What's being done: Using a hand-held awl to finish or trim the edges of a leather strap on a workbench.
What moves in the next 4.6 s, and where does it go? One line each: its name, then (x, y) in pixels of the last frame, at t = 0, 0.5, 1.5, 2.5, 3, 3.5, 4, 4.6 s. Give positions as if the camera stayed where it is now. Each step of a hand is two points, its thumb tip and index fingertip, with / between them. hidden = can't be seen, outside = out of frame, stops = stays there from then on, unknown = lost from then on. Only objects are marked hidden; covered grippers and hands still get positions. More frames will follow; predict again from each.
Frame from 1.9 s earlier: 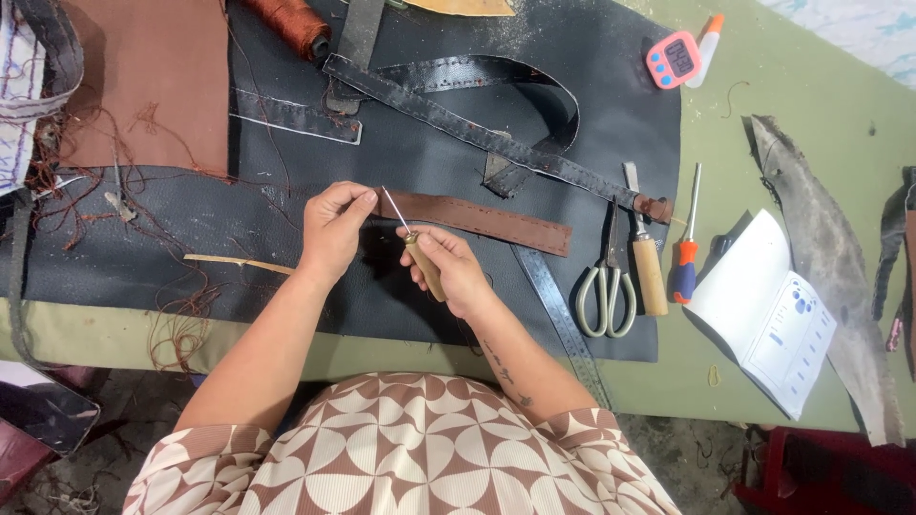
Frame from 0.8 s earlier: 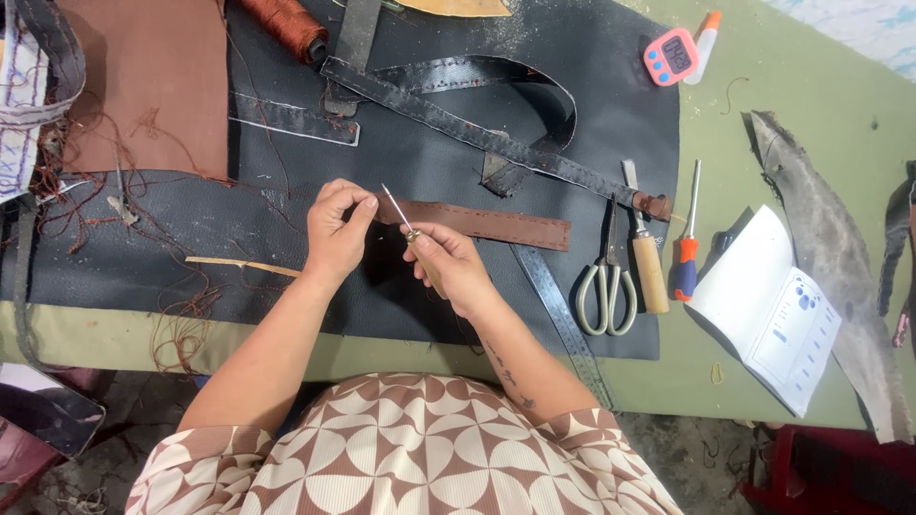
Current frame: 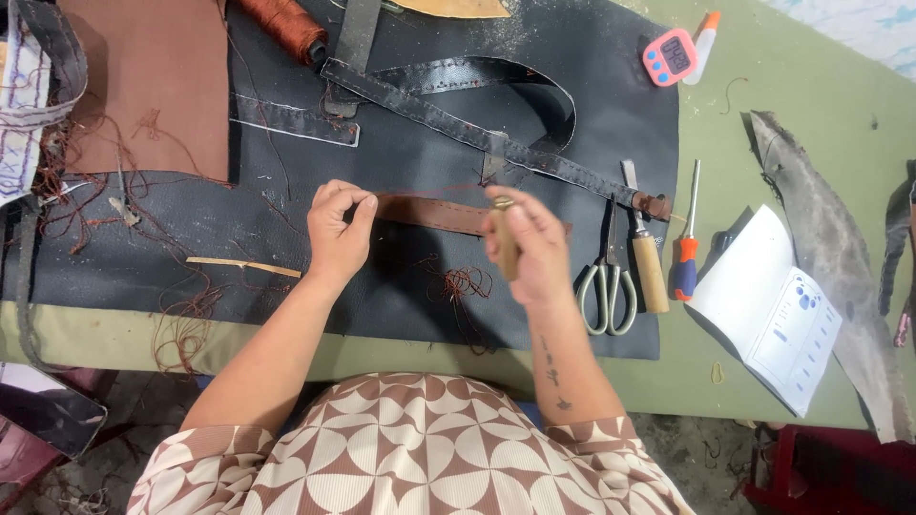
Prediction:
wooden-handled awl: (504, 217) (575, 208) (487, 238) (476, 234) (458, 227) (453, 224) (425, 247) (428, 246)
brown stitched leather strap: (464, 217) (460, 216) (377, 230) (414, 195) (401, 183) stops
left hand: (369, 197)/(376, 205) (365, 193)/(369, 197) (386, 195)/(389, 191) (434, 215)/(440, 212) (405, 205)/(409, 196) (405, 208)/(408, 201) (391, 197)/(401, 184) (390, 197)/(399, 187)
right hand: (512, 208)/(490, 192) (578, 204)/(562, 185) (467, 241)/(465, 230) (447, 241)/(451, 230) (443, 232)/(443, 216) (435, 230)/(433, 211) (424, 251)/(416, 224) (426, 252)/(420, 223)

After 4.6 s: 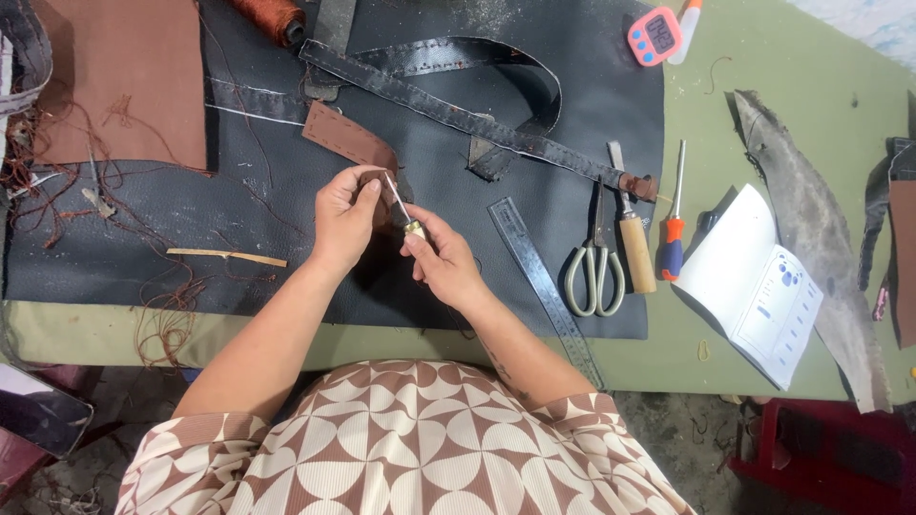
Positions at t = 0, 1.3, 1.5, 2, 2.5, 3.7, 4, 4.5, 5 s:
wooden-handled awl: (414, 230) (405, 203) (419, 187) (421, 216) (404, 230) (402, 230) (407, 229) stops
brown stitched leather strap: (384, 163) (382, 237) (391, 229) (390, 225) (386, 243) stops
left hand: (373, 181)/(382, 170) (388, 217)/(396, 194) (381, 190)/(396, 190) (358, 180)/(368, 173) (360, 180)/(367, 157) (372, 185)/(372, 171) (372, 183)/(373, 168) (376, 181)/(377, 173) (365, 174)/(372, 168)
right hand: (412, 236)/(405, 207) (384, 227)/(392, 180) (404, 212)/(406, 166) (413, 225)/(412, 198) (403, 235)/(397, 209) (400, 237)/(394, 213) (403, 235)/(397, 209) (411, 236)/(408, 207) (401, 233)/(398, 202)

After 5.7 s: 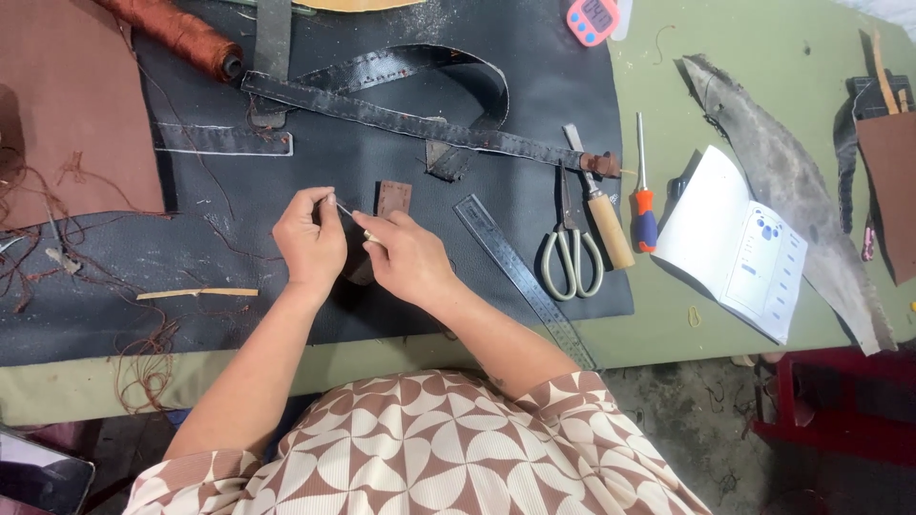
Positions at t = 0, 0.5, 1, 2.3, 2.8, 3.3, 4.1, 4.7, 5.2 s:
wooden-handled awl: (368, 233) (363, 233) (360, 228) (360, 232) (360, 228) (349, 229) (366, 239) stops
brown stitched leather strap: (356, 263) (353, 270) (355, 270) (356, 271) (358, 274) (348, 273) (355, 282) (351, 284) (347, 284)
left hand: (325, 197)/(332, 191) (320, 197)/(318, 185) (313, 198)/(308, 180) (314, 198)/(312, 184) (317, 199)/(318, 188) (297, 193)/(302, 190) (325, 199)/(334, 199) stops
right hand: (369, 244)/(358, 216) (359, 244)/(354, 210) (361, 245)/(353, 214) (366, 241)/(353, 213) (365, 239)/(351, 213) (355, 244)/(340, 217) (372, 252)/(357, 226) stops

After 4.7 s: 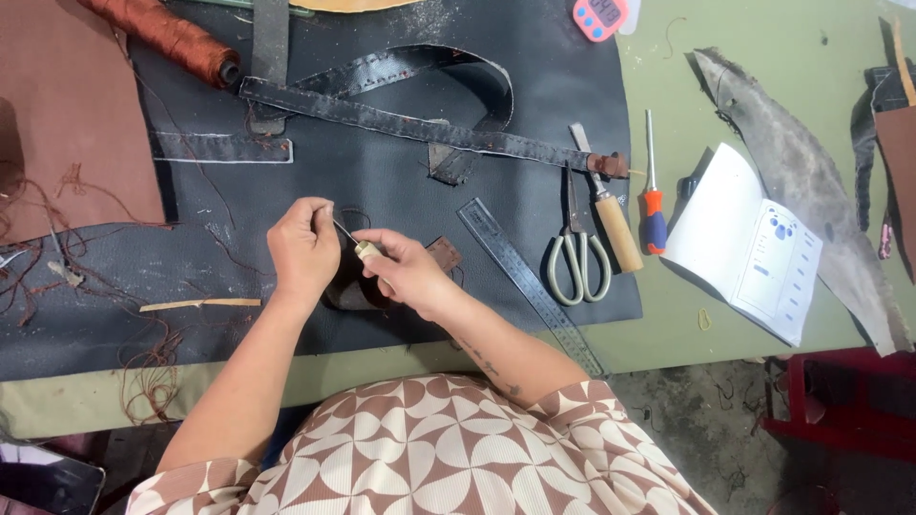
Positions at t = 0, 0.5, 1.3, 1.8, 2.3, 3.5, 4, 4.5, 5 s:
wooden-handled awl: (365, 250) (364, 253) (346, 240) (345, 237) (348, 242) (362, 246) (362, 247) (354, 247) (345, 239)
left hand: (322, 207)/(331, 208) (321, 206)/(329, 207) (297, 206)/(294, 184) (293, 201)/(294, 191) (297, 203)/(300, 189) (310, 205)/(317, 197) (311, 207)/(318, 199) (301, 207)/(309, 196) (295, 203)/(303, 193)
right hand: (369, 259)/(356, 238) (371, 254)/(351, 236) (358, 248)/(346, 226) (353, 252)/(341, 223) (358, 255)/(344, 224) (372, 250)/(350, 228) (368, 256)/(349, 229) (362, 259)/(346, 230) (351, 252)/(332, 220)

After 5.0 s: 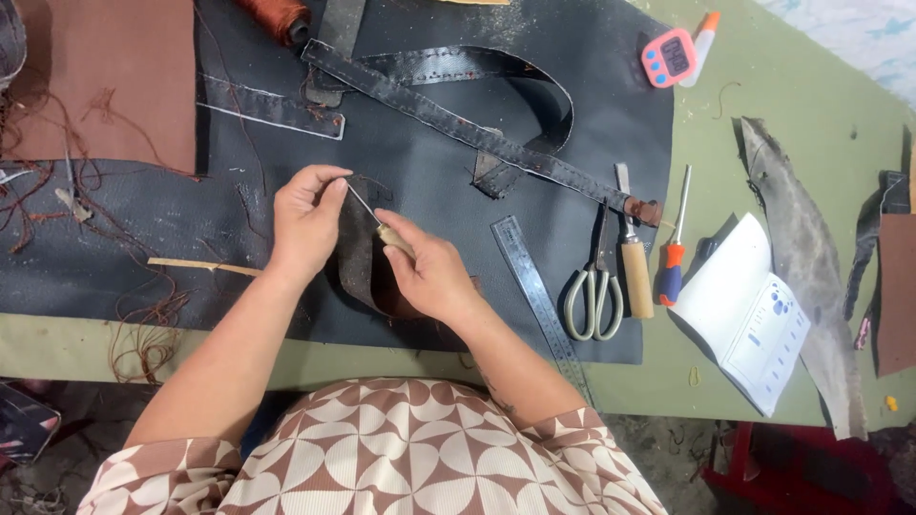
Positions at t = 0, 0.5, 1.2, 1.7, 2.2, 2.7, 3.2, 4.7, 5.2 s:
wooden-handled awl: (385, 232) (390, 241) (387, 234) (386, 234) (384, 234) (397, 226) (383, 228) (407, 206) (384, 220)
brown stitched leather strap: (362, 289) (364, 294) (368, 284) (367, 284) (365, 286) (360, 301) (359, 299) (364, 285) (358, 255)
left hand: (339, 182)/(349, 174) (347, 187)/(357, 186) (348, 187)/(346, 176) (347, 186)/(347, 173) (338, 180)/(345, 174) (350, 189)/(359, 186) (342, 189)/(351, 189) (341, 185)/(339, 168) (305, 165)/(313, 161)
right hand: (388, 247)/(377, 210) (391, 258)/(380, 221) (391, 251)/(380, 213) (390, 248)/(381, 209) (386, 249)/(376, 210) (409, 246)/(386, 217) (393, 250)/(376, 218) (393, 220)/(408, 182) (372, 237)/(383, 199)

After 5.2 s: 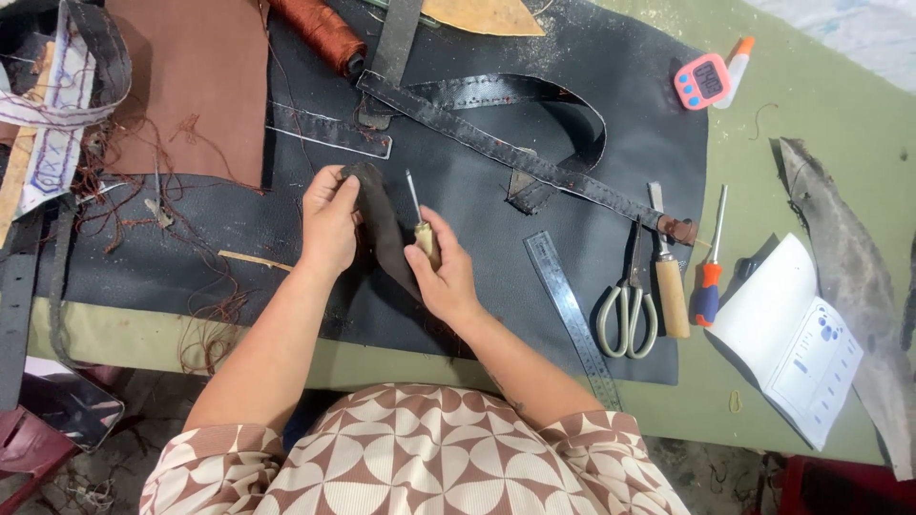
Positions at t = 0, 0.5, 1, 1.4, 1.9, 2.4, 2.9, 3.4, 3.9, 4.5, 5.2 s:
wooden-handled awl: (424, 232) (411, 238) (410, 238) (410, 236) (409, 238) (406, 239) (408, 234) (413, 232) (423, 228) (416, 233) (414, 235)
brown stitched leather strap: (398, 265) (393, 289) (392, 288) (389, 286) (386, 287) (388, 285) (390, 288) stops
left hand: (354, 180)/(362, 177) (381, 192)/(385, 175) (379, 192)/(382, 180) (382, 195)/(382, 177) (383, 196)/(381, 181) (377, 195)/(377, 184) (372, 192)/(377, 187) (378, 192)/(381, 182) (375, 194)/(375, 186) (370, 188)/(372, 187) (374, 185)/(367, 167)
right hand: (413, 247)/(424, 212) (415, 251)/(413, 216) (416, 251)/(412, 215) (417, 250)/(412, 214) (414, 252)/(413, 213) (414, 252)/(407, 217) (410, 248)/(399, 214) (417, 236)/(404, 216) (426, 241)/(428, 215) (421, 247)/(418, 214) (422, 245)/(415, 217)

